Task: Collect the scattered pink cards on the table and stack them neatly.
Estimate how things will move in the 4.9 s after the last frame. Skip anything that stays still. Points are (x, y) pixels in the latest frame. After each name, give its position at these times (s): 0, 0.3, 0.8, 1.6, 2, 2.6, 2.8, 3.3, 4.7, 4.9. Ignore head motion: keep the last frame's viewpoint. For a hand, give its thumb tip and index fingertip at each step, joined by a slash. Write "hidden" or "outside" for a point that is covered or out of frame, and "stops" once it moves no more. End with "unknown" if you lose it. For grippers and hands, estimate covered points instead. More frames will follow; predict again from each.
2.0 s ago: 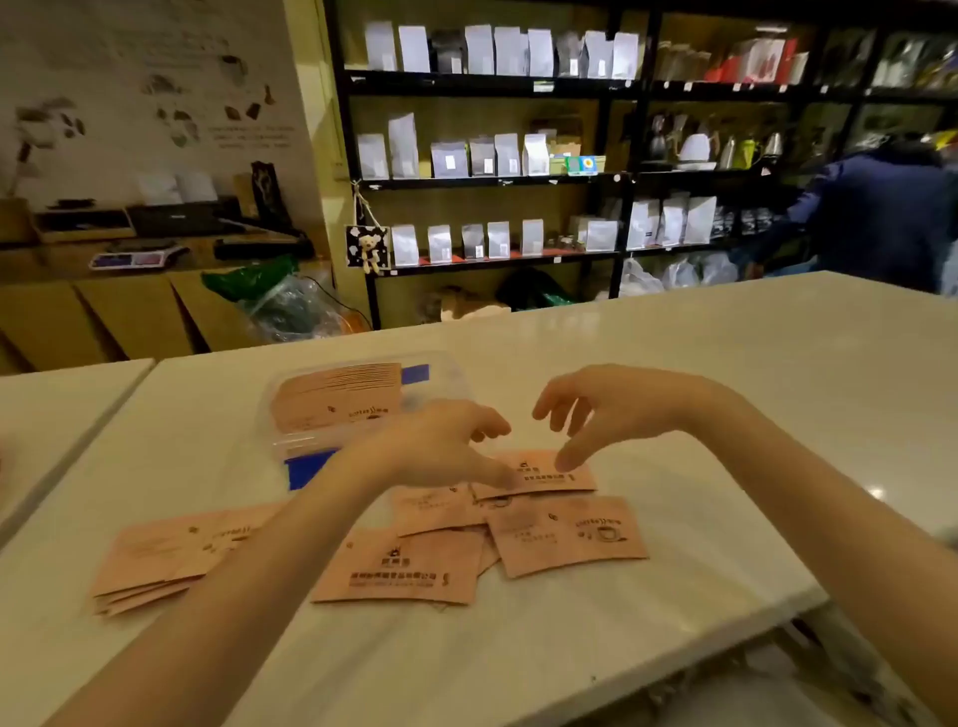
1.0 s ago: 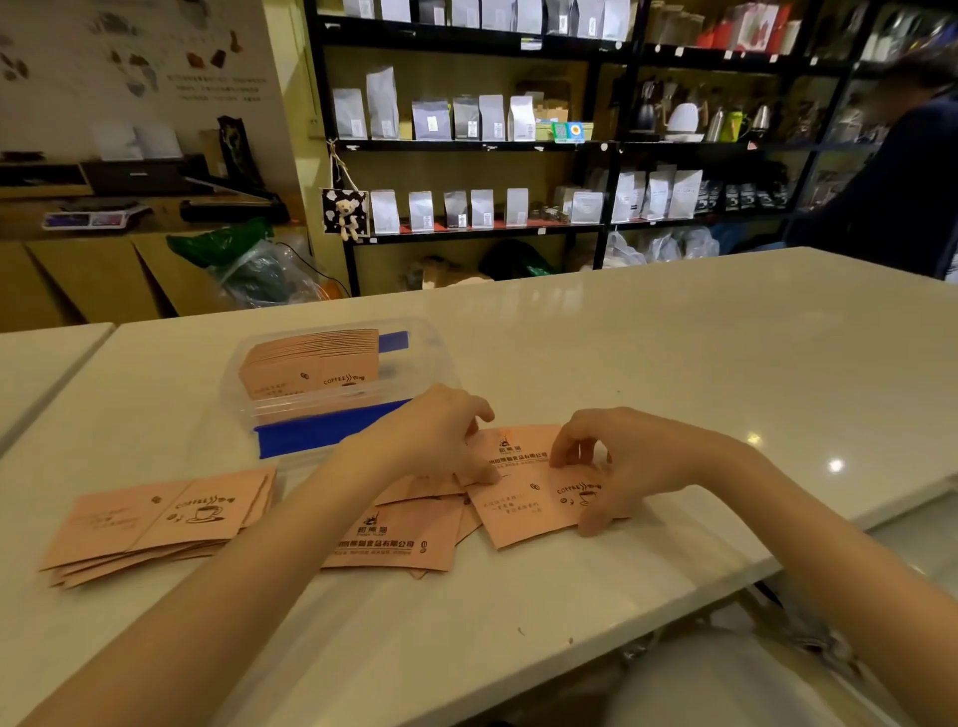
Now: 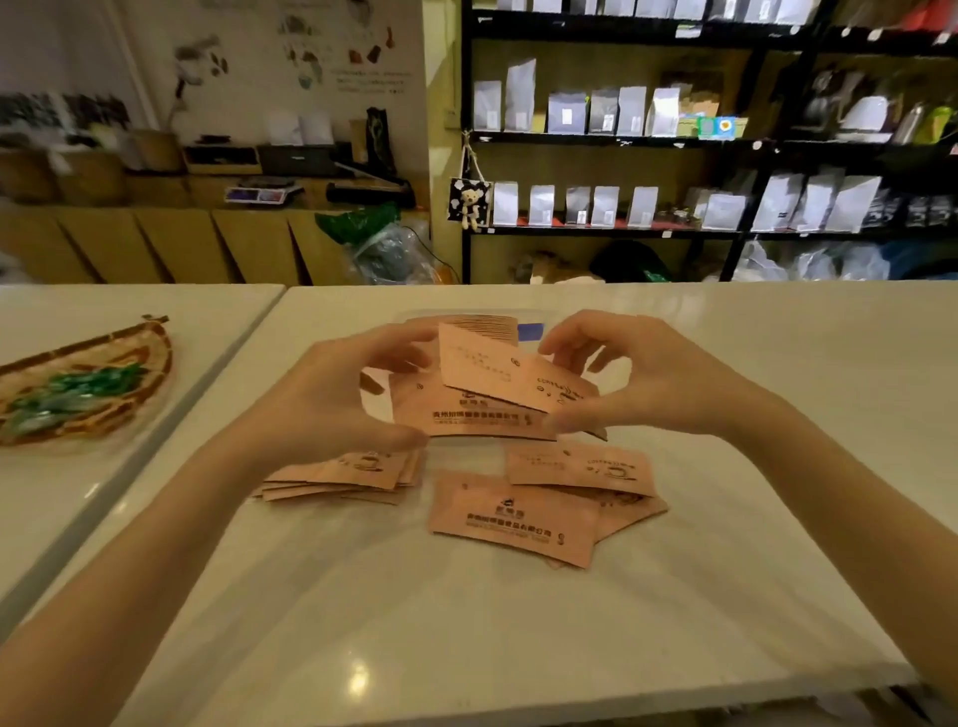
pink card with coffee cup print: (516, 378) (375, 397) (333, 447) (314, 445) (314, 445) hidden hidden hidden hidden hidden
pink card with logo and text: (472, 411) (348, 437) hidden hidden hidden hidden hidden hidden hidden hidden
pink card with logo and text: (513, 519) (513, 519) (513, 519) (513, 519) (518, 519) (408, 443) (350, 436) hidden hidden hidden
pink card with coffee cup print: (581, 468) (581, 468) (581, 468) (581, 468) (577, 466) (503, 366) (408, 377) (340, 441) stops
pink card with coffee cup print: (621, 513) (621, 513) (621, 513) (621, 513) (621, 513) (621, 513) (621, 513) (621, 513) (588, 504) (584, 499)
left hand: (435, 438)/(457, 323) (314, 469)/(305, 351) (293, 494)/(294, 390) (500, 506)/(516, 436) (493, 543)/(506, 461) (381, 483)/(401, 397) (340, 467)/(338, 396) (309, 496)/(307, 410) (593, 551)/(556, 468) (581, 537)/(554, 461)
right hand: (535, 420)/(529, 354) (386, 428)/(390, 386) (344, 467)/(347, 422) (567, 431)/(562, 412) (596, 500)/(591, 447) (538, 418)/(527, 353) (437, 427)/(436, 356) (363, 471)/(366, 412) (633, 526)/(605, 445) (626, 521)/(602, 453)

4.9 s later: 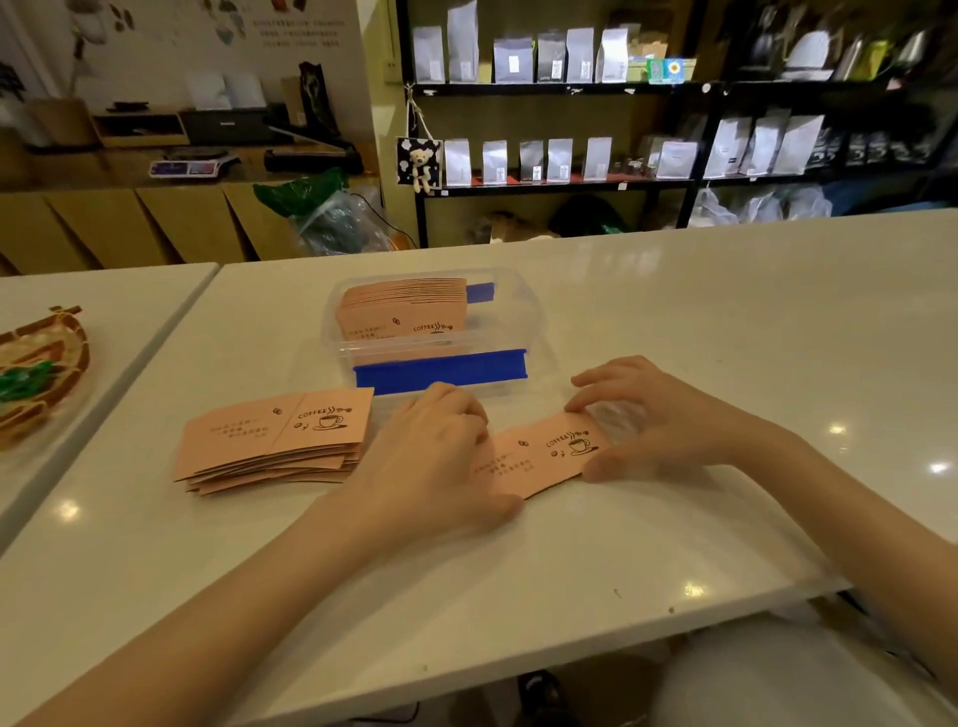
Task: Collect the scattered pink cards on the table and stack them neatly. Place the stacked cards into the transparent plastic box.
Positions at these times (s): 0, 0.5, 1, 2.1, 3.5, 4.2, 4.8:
pink card with coffee cup print: (539, 456) (418, 372) (294, 403) hidden hidden hidden hidden
stack of pink cards: (277, 444) (277, 444) (277, 444) (279, 442) (439, 425) (442, 424) (444, 415)
left hand: (536, 493)/(507, 421) (377, 419)/(369, 334) (197, 431)/(212, 360) (262, 455)/(271, 413) (432, 453)/(428, 391) (427, 460)/(409, 391) (425, 458)/(409, 395)
right hand: (580, 473)/(556, 408) (450, 396)/(447, 324) (290, 425)/(332, 370) (305, 451)/(294, 405) (461, 452)/(453, 394) (469, 463)/(464, 349) (479, 439)/(485, 360)

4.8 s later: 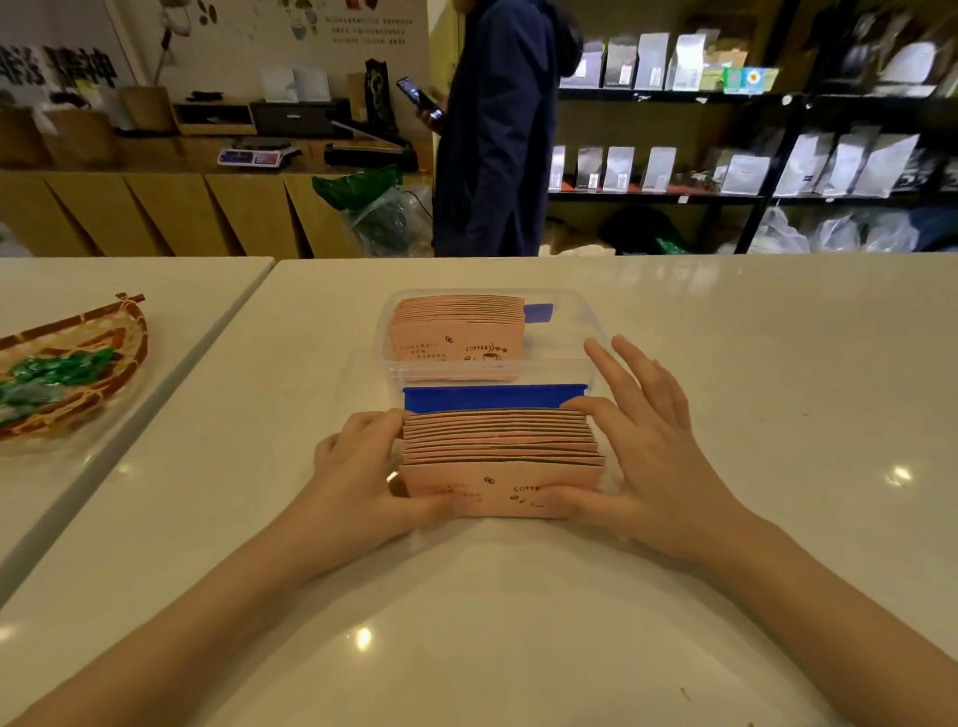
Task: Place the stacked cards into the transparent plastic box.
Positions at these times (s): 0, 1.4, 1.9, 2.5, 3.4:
stack of pink cards: (501, 462) (483, 282) (460, 337) (459, 349) (462, 346)
left hand: (476, 505)/(462, 431) (432, 295)/(432, 229) (421, 357)/(419, 322) (422, 357)/(404, 321) (424, 354)/(406, 321)
right hand: (536, 492)/(545, 396) (529, 297)/(533, 247) (495, 349)/(497, 318) (493, 352)/(500, 330) (514, 355)/(532, 349)

